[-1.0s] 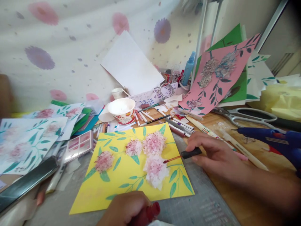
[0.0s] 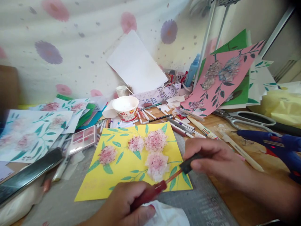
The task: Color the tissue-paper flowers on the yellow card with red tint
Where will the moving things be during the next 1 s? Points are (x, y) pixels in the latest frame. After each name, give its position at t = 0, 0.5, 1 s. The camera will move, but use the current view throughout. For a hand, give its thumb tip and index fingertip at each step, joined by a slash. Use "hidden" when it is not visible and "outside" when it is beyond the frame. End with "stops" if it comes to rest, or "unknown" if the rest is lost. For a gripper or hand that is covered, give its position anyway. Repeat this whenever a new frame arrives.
lip tint applicator wand with black cap: (184, 168) (185, 156) (180, 154)
red lip tint tube: (148, 195) (157, 199) (165, 212)
crumpled white tissue: (167, 215) (168, 218) (172, 223)
left hand: (154, 208)/(150, 209) (156, 212)/(152, 205) outside/(160, 201)
right hand: (188, 169)/(186, 167) (190, 150)/(190, 150) (186, 149)/(186, 150)

